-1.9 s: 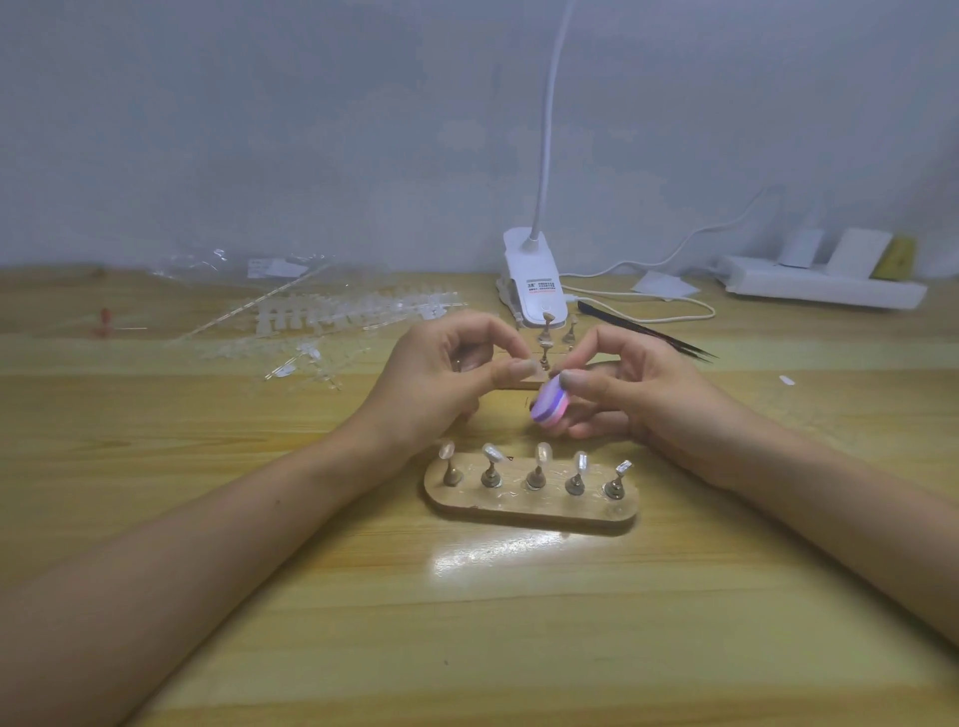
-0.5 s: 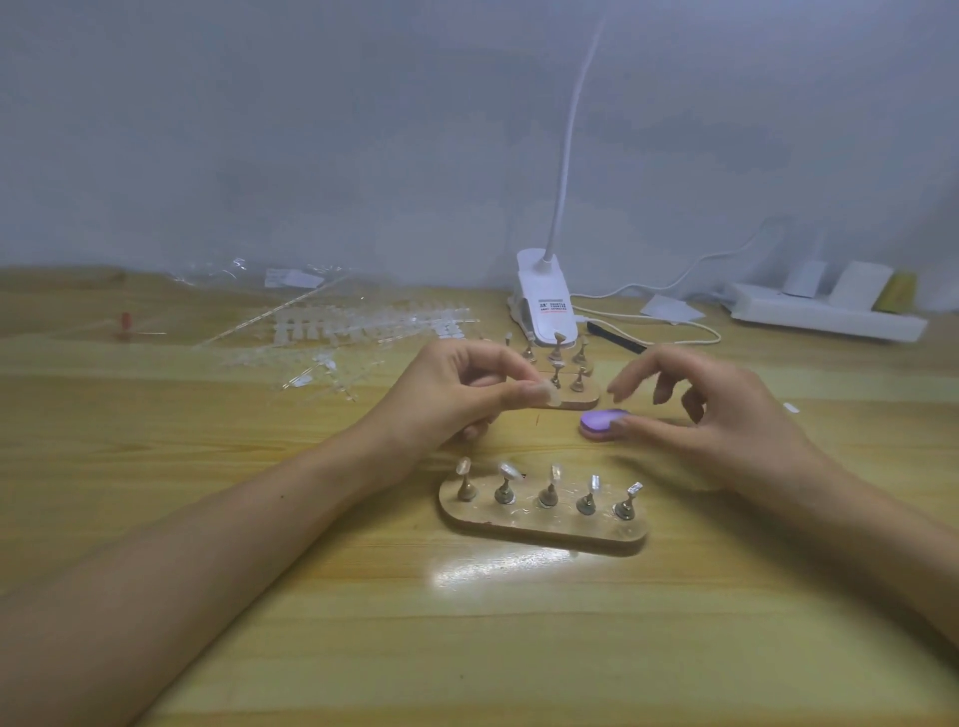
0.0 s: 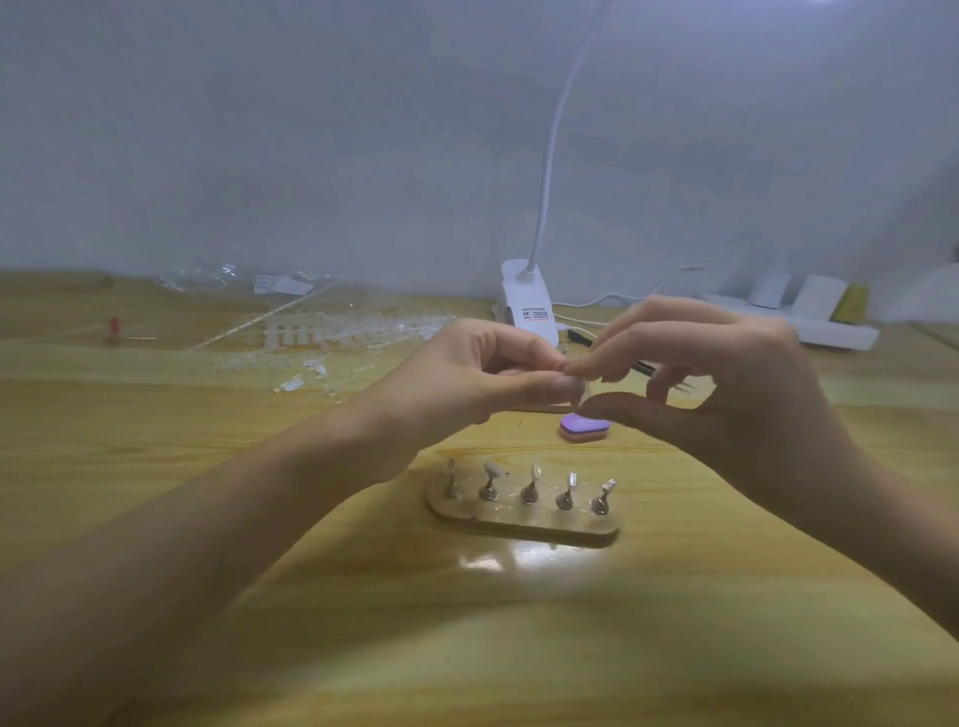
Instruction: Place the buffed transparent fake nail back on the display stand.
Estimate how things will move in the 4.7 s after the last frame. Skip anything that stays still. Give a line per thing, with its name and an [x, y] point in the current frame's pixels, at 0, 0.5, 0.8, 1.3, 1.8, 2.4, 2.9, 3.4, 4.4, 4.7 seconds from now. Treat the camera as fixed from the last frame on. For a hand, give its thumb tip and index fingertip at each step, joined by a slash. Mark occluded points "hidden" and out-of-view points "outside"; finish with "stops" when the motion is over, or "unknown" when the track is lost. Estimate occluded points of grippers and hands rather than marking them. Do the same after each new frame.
transparent fake nail: [581, 393] [637, 462] [626, 469] [606, 485] [607, 483] [606, 488] stops
left hand: [592, 381]/[589, 395] [626, 498]/[649, 429] [627, 492]/[640, 419] [633, 496]/[637, 391] [633, 492]/[633, 389] [640, 487]/[632, 391] [627, 484]/[630, 392] [642, 490]/[635, 392] [624, 490]/[633, 401] [625, 496]/[641, 394]
right hand: [578, 405]/[578, 384] [638, 481]/[627, 453] [625, 490]/[620, 460] [604, 508]/[608, 492] [603, 497]/[606, 482] [603, 507]/[605, 497] [592, 471]/[604, 463] [602, 503]/[609, 484] [601, 465]/[606, 471] [595, 463]/[613, 467]

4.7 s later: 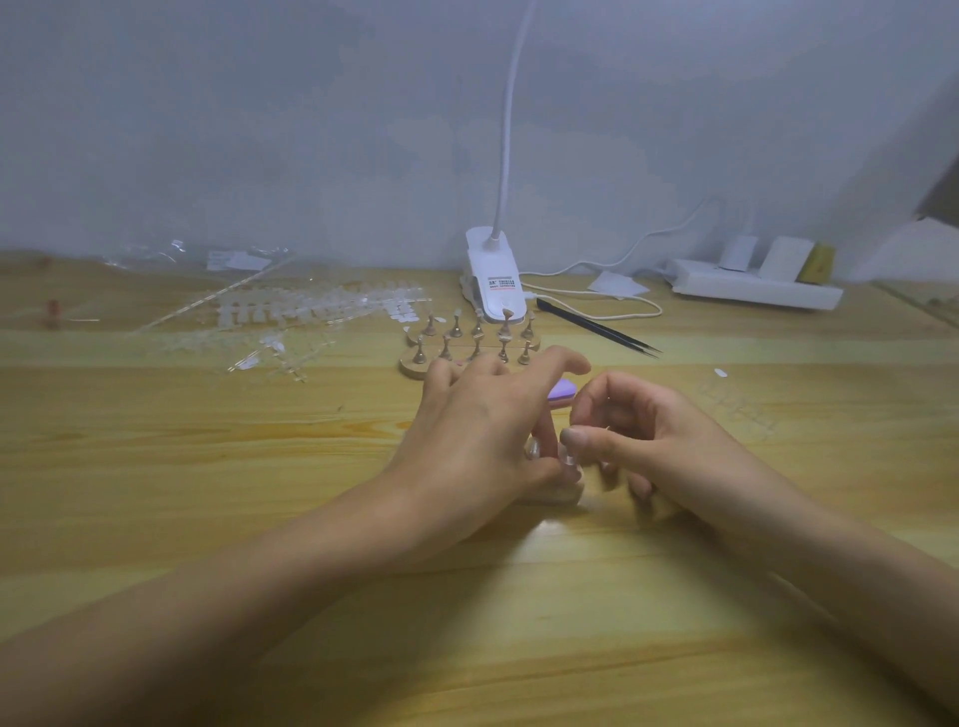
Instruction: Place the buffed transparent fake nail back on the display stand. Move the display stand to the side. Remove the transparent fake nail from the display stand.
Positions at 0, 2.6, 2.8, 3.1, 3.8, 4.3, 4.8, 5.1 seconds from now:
wooden nail display stand: [462, 361] [462, 361] [462, 361] [462, 361] [437, 393] [523, 498] stops
strip of clear nail tips: [739, 408] [739, 408] [739, 408] [739, 408] [739, 408] [575, 349] [517, 349] [530, 356]

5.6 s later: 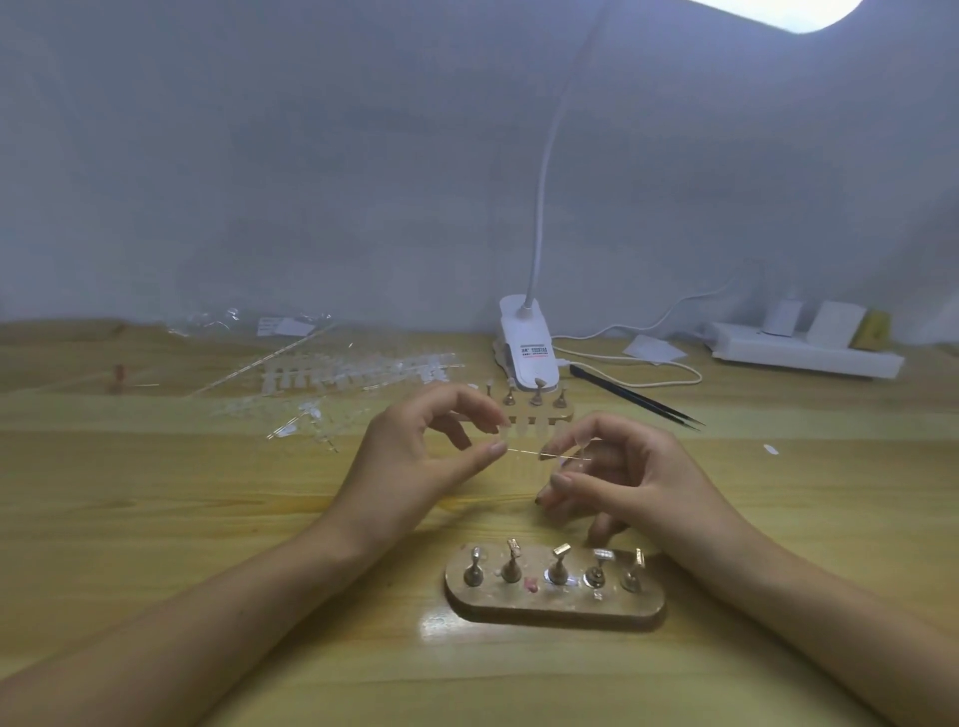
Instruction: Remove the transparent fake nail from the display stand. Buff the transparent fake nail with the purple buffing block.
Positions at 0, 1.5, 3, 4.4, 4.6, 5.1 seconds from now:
purple buffing block: [582, 471] [582, 471] [589, 466] [554, 459] [557, 452] [558, 453]
strip of clear nail tips: [550, 453] [601, 429] [579, 441] hidden hidden hidden
transparent fake nail: hidden [514, 470] [512, 500] [533, 450] stops
left hand: [509, 443]/[505, 428] [516, 473]/[505, 478] [518, 507]/[508, 501] [534, 454]/[526, 454] stops
right hand: [553, 477]/[552, 458] [620, 423]/[621, 397] [596, 482]/[596, 461] [565, 467]/[567, 448] [568, 459]/[570, 443] [569, 458]/[570, 442]

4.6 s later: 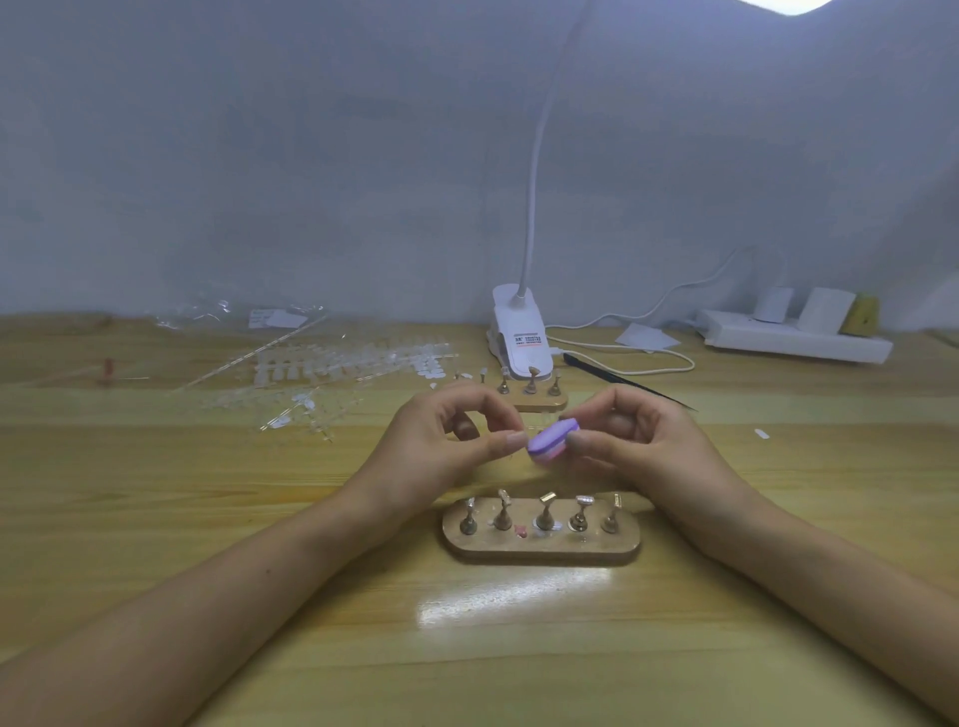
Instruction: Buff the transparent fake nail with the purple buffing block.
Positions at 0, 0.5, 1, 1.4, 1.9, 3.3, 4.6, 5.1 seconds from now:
purple buffing block: [551, 439] [553, 440] [551, 443] [538, 463] [546, 449] [535, 470] [537, 473] [556, 434]
right hand: [563, 446]/[564, 430] [563, 445]/[565, 429] [565, 444]/[563, 429] [554, 462]/[552, 443] [559, 448]/[557, 435] [553, 454]/[546, 444] [554, 450]/[543, 440] [569, 431]/[558, 424]

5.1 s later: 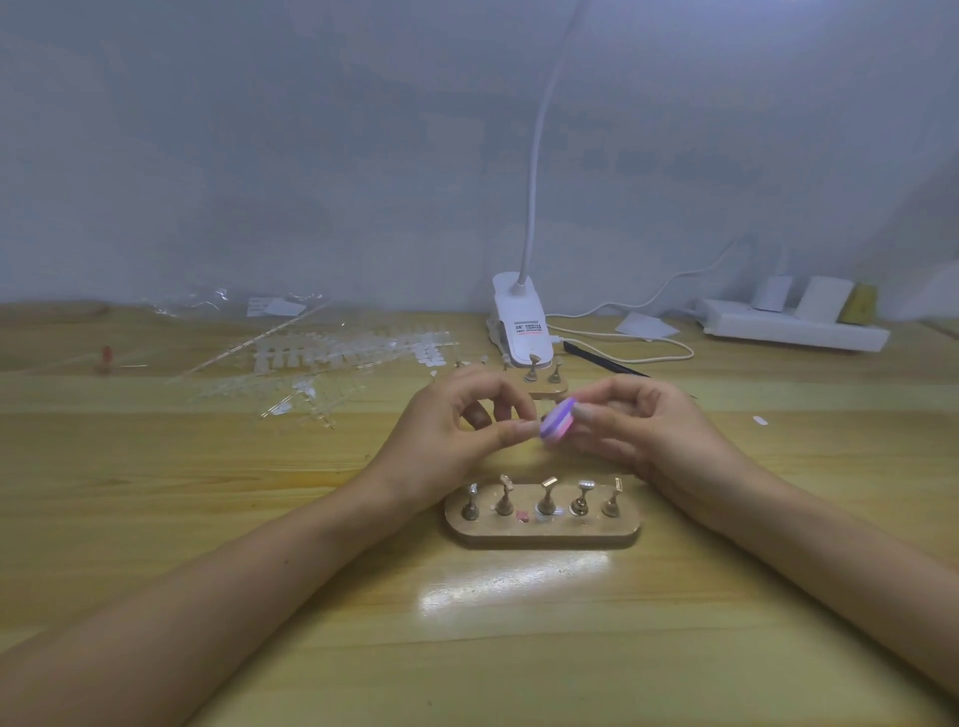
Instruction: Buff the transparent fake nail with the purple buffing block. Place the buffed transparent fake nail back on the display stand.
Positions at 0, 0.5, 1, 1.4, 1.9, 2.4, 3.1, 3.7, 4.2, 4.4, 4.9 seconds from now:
purple buffing block: [557, 420] [552, 425] [540, 447] [546, 436] [534, 457] [559, 414] [535, 454] [557, 423] [557, 449] stops
transparent fake nail: [541, 424] [537, 418] [537, 417] [538, 418] [538, 420] [538, 416] [538, 421] [539, 425] [526, 406] [535, 413] [476, 373]
left hand: [543, 428]/[538, 428] [539, 420]/[532, 418] [538, 421]/[530, 419] [539, 422]/[532, 421] [540, 421]/[533, 421] [540, 417]/[533, 418] [540, 422]/[531, 424] [543, 427]/[535, 425] [533, 410]/[523, 418] [555, 425]/[536, 430] [480, 376]/[493, 390]
right hand: [571, 417]/[560, 410] [566, 427]/[558, 414] [558, 433]/[551, 422] [562, 435]/[557, 421] [555, 441]/[551, 427] [574, 414]/[565, 403] [553, 442]/[545, 429] [568, 418]/[565, 411] [571, 439]/[577, 413] [539, 429]/[530, 403] [476, 389]/[486, 371]

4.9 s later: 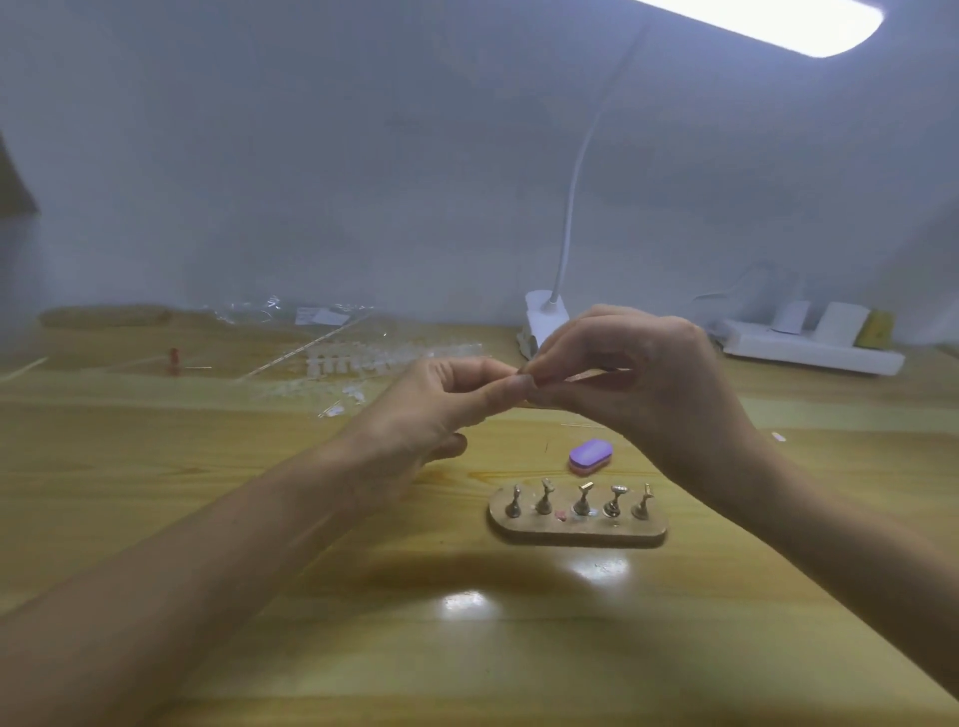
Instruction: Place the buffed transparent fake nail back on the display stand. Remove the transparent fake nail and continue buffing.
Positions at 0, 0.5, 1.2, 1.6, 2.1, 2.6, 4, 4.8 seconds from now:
strip of clear nail tips: [592, 425] [592, 425] [592, 425] [592, 425] [592, 425] [592, 425] [595, 421] [619, 407]
transparent fake nail: [527, 384] [521, 488] [513, 496] [514, 489] stops
left hand: [537, 387]/[545, 398] [525, 509]/[539, 431] [520, 501]/[535, 426] [531, 506]/[537, 427] [525, 505]/[539, 425] [509, 411]/[528, 404] [562, 397]/[547, 403] [577, 406]/[568, 414]
right hand: [528, 398]/[537, 382] [515, 510]/[527, 481] [500, 506]/[515, 490] [501, 474]/[503, 459] [508, 444]/[527, 456] [628, 446]/[616, 420] [600, 443]/[592, 390] [618, 420]/[610, 376]

